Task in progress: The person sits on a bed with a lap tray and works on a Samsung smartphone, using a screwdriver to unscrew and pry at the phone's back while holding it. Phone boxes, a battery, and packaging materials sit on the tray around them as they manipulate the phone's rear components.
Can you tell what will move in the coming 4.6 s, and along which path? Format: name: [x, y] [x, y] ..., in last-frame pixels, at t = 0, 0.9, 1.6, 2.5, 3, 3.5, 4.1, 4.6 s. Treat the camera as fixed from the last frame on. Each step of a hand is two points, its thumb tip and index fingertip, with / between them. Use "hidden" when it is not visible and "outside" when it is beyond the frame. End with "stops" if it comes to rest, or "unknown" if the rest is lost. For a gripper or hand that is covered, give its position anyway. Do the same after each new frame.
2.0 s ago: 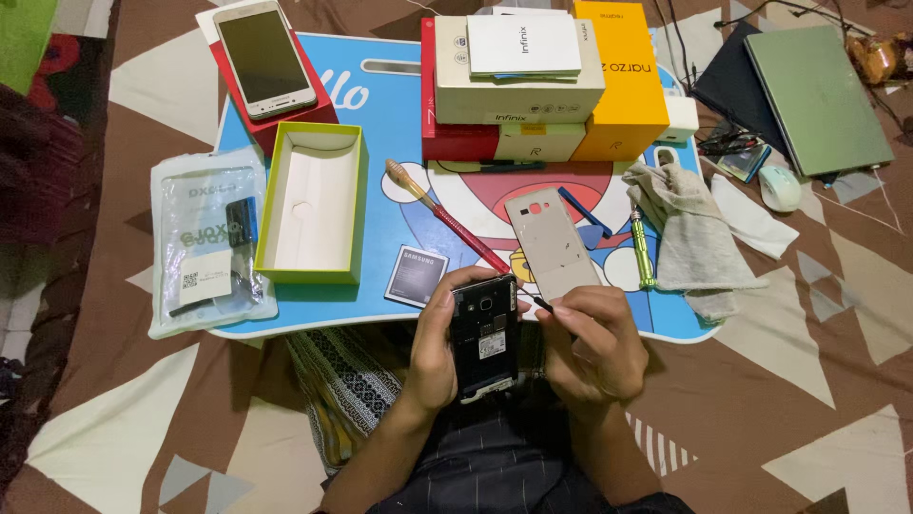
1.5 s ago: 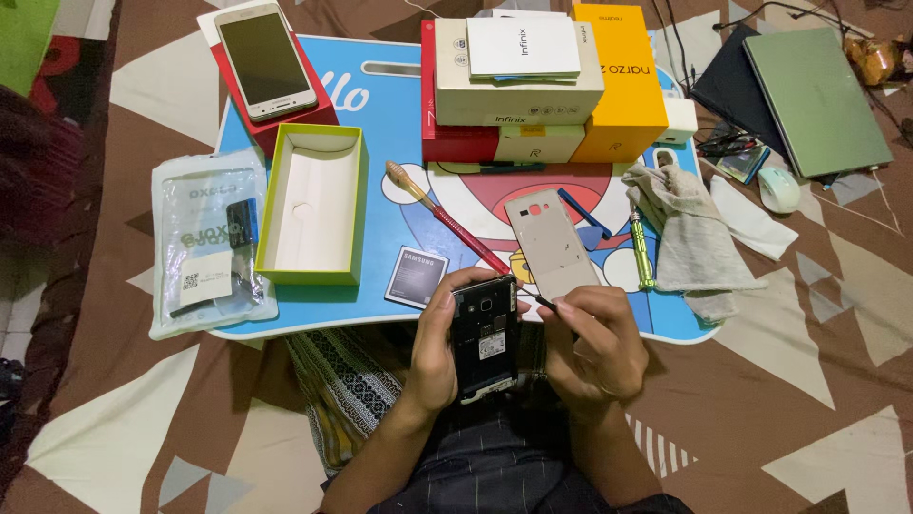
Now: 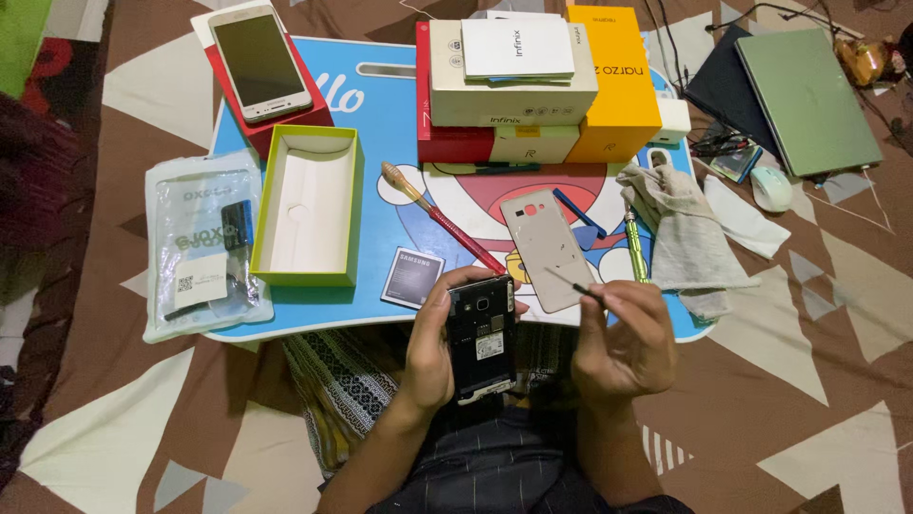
black Samsung phone without back cover: [481, 338] [523, 321] [533, 302] [520, 298] [493, 303] [494, 309] stops
small black screwdriver: [582, 290] [645, 253] [643, 231] stops
metallic green screwdriver: [635, 246] [635, 246] [674, 218] [608, 276] [581, 278] [599, 278] [609, 238] [609, 239]
left hand: [442, 289]/[490, 273] [481, 276]/[525, 257] [492, 254]/[535, 238] [477, 251]/[520, 235] [451, 256]/[495, 242] [449, 261]/[496, 246] [452, 259]/[499, 242] [457, 259]/[503, 242]
right hand: [581, 294]/[607, 297] [650, 254]/[673, 253] [696, 232]/[698, 205] [628, 283]/[614, 267] [597, 286]/[586, 272] [617, 295]/[607, 280] [610, 235]/[611, 230] [608, 249]/[600, 226]

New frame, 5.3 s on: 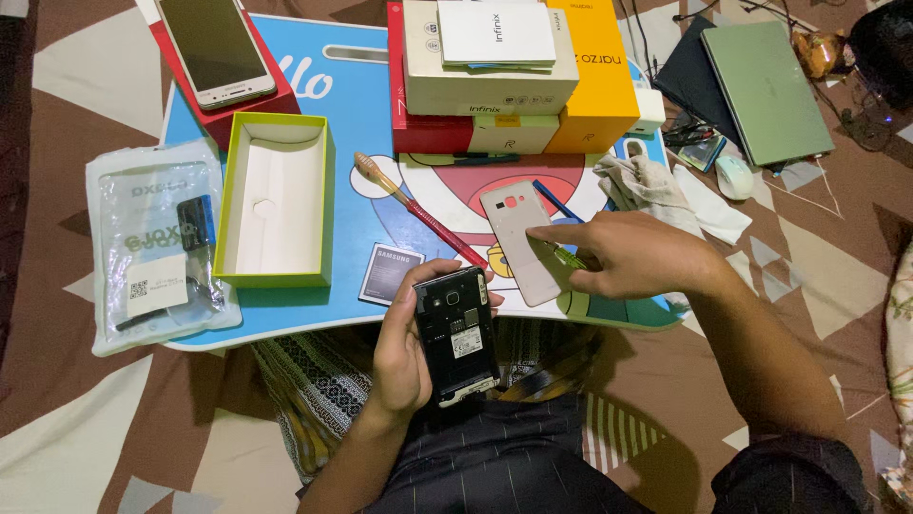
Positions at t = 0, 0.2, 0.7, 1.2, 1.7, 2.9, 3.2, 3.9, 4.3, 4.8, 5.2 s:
black Samsung phone without back cover: [456, 336] [458, 336] [461, 336] [471, 338] [476, 339] stops
small black screwdriver: [608, 243] [608, 243] [608, 243] [608, 243] [626, 266] [627, 280] [626, 279] [630, 281] [631, 295] [628, 281] [673, 293]
metallic green screwdriver: [569, 257] [572, 255] [626, 225] [613, 261] stops
left hand: [409, 287]/[458, 265] [411, 288]/[460, 266] [414, 288]/[465, 266] [425, 288]/[475, 268] [430, 290]/[479, 268] stops
right hand: [574, 283]/[525, 227] [580, 281]/[537, 223] [622, 247]/[621, 196] [610, 259]/[634, 254] [624, 263]/[640, 269] [620, 273]/[639, 277] [622, 282]/[644, 283] [640, 283]/[652, 280] [645, 299]/[657, 297] [643, 286]/[650, 284] [688, 302]/[693, 298]

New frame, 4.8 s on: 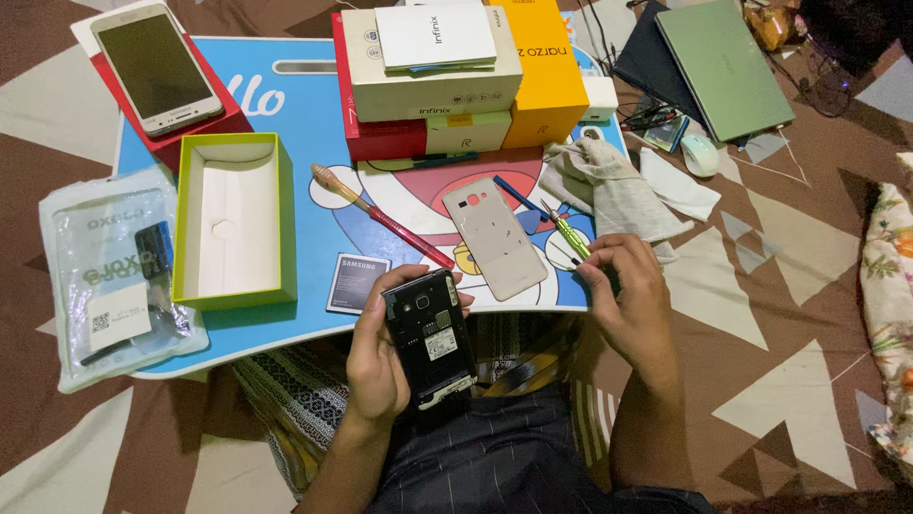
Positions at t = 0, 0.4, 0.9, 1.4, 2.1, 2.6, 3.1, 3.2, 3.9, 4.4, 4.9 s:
black Samsung phone without back cover: [429, 338] [429, 337] [410, 349] [403, 347] [402, 345] [403, 345] stops
small black screwdriver: [579, 264] [619, 271] [534, 323] [451, 321] stops
left hand: [380, 296]/[427, 270] [378, 294]/[425, 268] [354, 301]/[405, 276] [350, 302]/[400, 276] [354, 301]/[403, 274] [355, 305]/[405, 276] [360, 310]/[408, 277] [362, 312]/[410, 279] [363, 312]/[411, 280] [367, 310]/[412, 277] [371, 307]/[418, 279]
right hand: [585, 267]/[592, 264] [624, 278]/[629, 274] [540, 329]/[546, 327] [454, 326]/[465, 312] [437, 318]/[449, 305] [434, 315]/[450, 306] [434, 313]/[455, 302] [433, 314]/[455, 303] [431, 317]/[451, 309] [430, 317]/[443, 304] [439, 314]/[443, 303]

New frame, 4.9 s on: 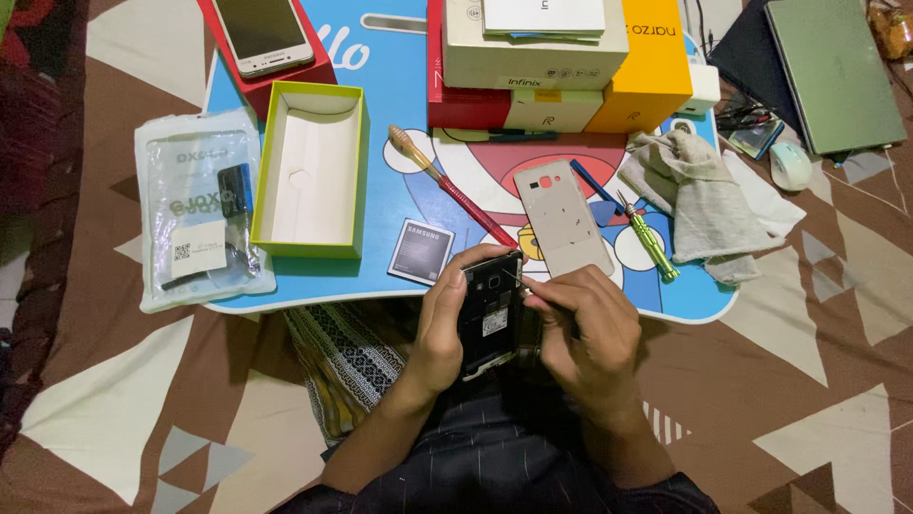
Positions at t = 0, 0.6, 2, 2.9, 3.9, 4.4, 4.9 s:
right hand: [528, 290]/[538, 279] [529, 284]/[537, 273] [540, 288]/[548, 262] [536, 305]/[544, 268] [539, 296]/[553, 274] [530, 301]/[549, 286] [536, 297]/[550, 285]

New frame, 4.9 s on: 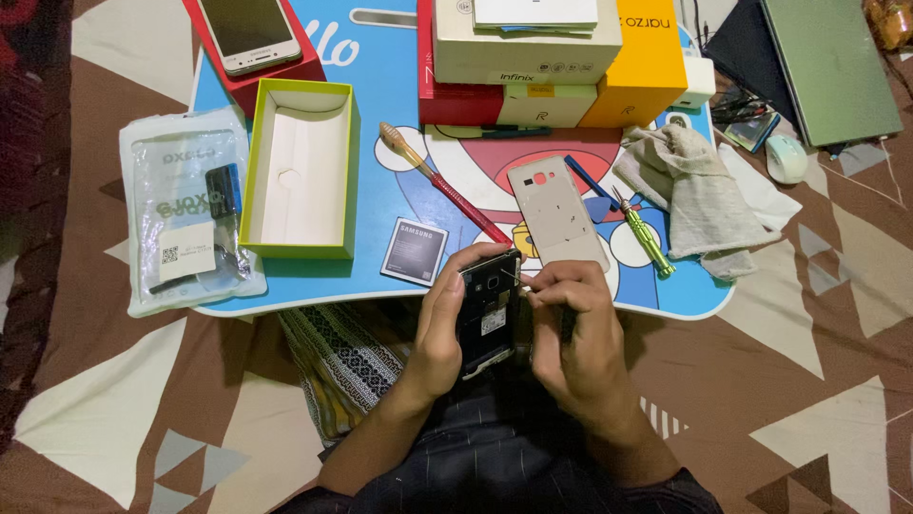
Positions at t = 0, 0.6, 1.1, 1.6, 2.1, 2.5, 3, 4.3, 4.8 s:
small black screwdriver: [532, 291] [532, 291] [537, 289] [543, 286] [533, 290] [532, 289] [535, 288] [540, 291] [572, 296]
left hand: [457, 277]/[502, 251] [457, 276]/[501, 251] [456, 276]/[501, 248] [459, 277]/[504, 251] [457, 279]/[503, 250] [456, 278]/[501, 250] [457, 279]/[500, 248] [455, 277]/[503, 249] [441, 267]/[492, 237]
right hand: [533, 298]/[548, 285] [532, 304]/[545, 280] [534, 296]/[554, 276] [543, 293]/[559, 271] [535, 305]/[545, 282] [536, 300]/[544, 277] [533, 289]/[547, 271] [541, 293]/[553, 280] [571, 300]/[584, 298]

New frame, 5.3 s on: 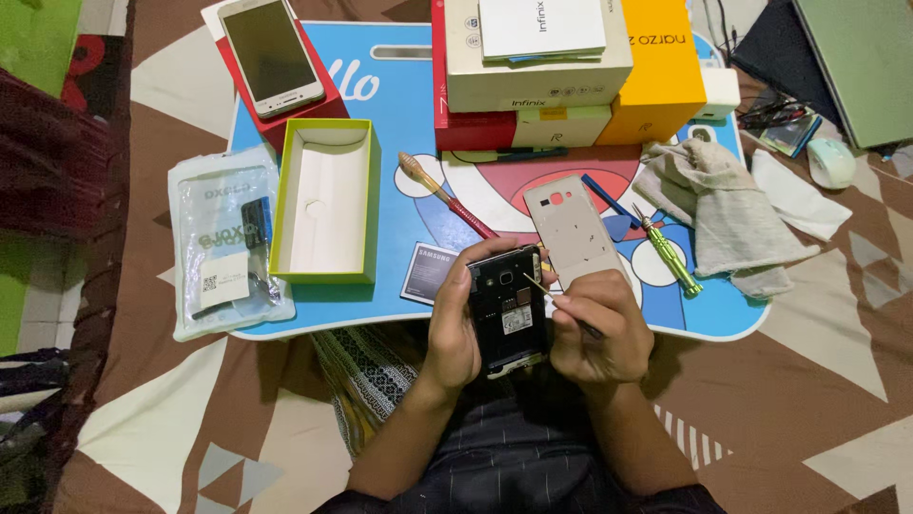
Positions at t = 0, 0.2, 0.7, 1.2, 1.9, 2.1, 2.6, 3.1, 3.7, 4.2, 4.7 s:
left hand: [462, 267]/[512, 241] [466, 269]/[516, 244] [472, 270]/[518, 245] [474, 271]/[517, 247] [477, 270]/[521, 245] [481, 270]/[525, 248] [477, 272]/[524, 247] stops
right hand: [554, 303]/[567, 295] [558, 295]/[566, 287] [552, 293]/[562, 288] [549, 290]/[563, 282] [550, 286]/[578, 294] [562, 300]/[584, 292] [555, 307]/[591, 314] [554, 310]/[591, 318] [559, 304]/[591, 320] [568, 300]/[603, 313] [571, 298]/[594, 310]

